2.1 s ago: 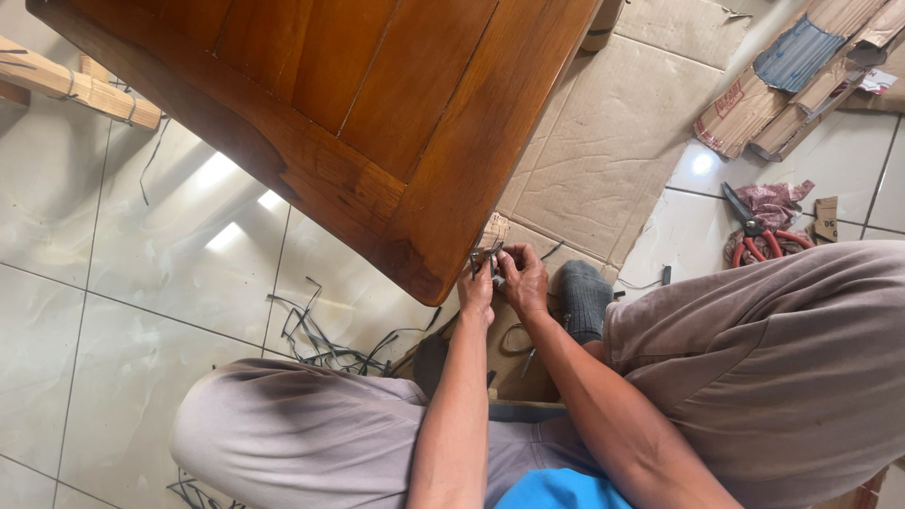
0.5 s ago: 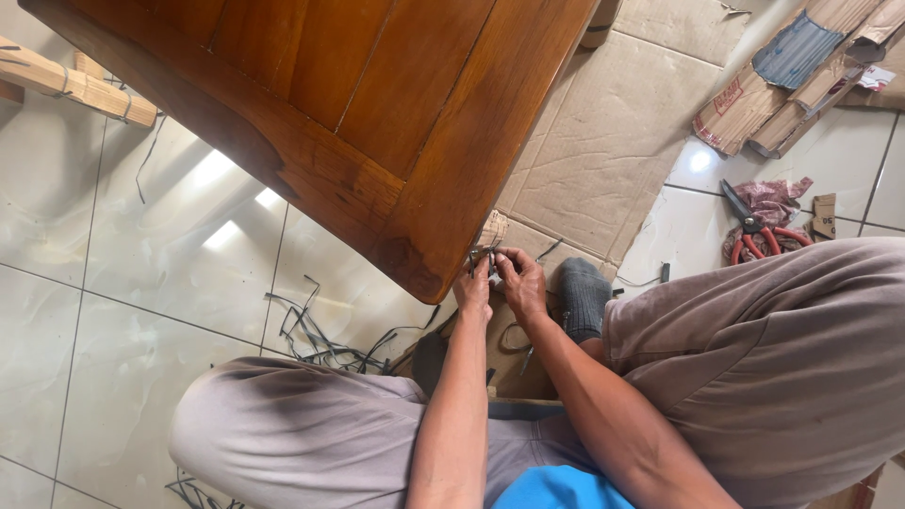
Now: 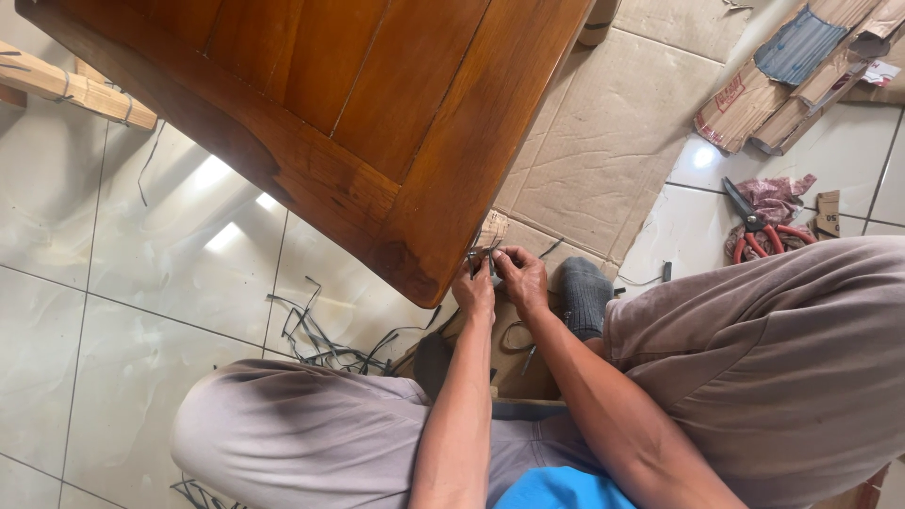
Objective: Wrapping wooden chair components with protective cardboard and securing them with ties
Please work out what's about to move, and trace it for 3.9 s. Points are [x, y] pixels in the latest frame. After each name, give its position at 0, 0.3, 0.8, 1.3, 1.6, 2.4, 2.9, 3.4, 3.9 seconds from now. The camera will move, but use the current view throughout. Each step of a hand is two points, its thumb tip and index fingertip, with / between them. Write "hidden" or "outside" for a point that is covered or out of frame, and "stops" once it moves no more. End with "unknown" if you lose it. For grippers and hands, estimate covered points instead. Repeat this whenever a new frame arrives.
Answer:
left hand: [491, 255]/[491, 256] [494, 257]/[494, 260] [491, 257]/[487, 259] [496, 260]/[491, 260] [494, 250]/[487, 266] [491, 251]/[488, 258] [486, 255]/[482, 264] [481, 259]/[473, 261] [483, 254]/[475, 255]
right hand: [493, 252]/[495, 249] [501, 251]/[497, 252] [503, 248]/[495, 254] [501, 249]/[495, 255] [498, 248]/[495, 252] [502, 255]/[508, 244] [504, 246]/[514, 236] [504, 246]/[511, 231] [511, 249]/[509, 245]

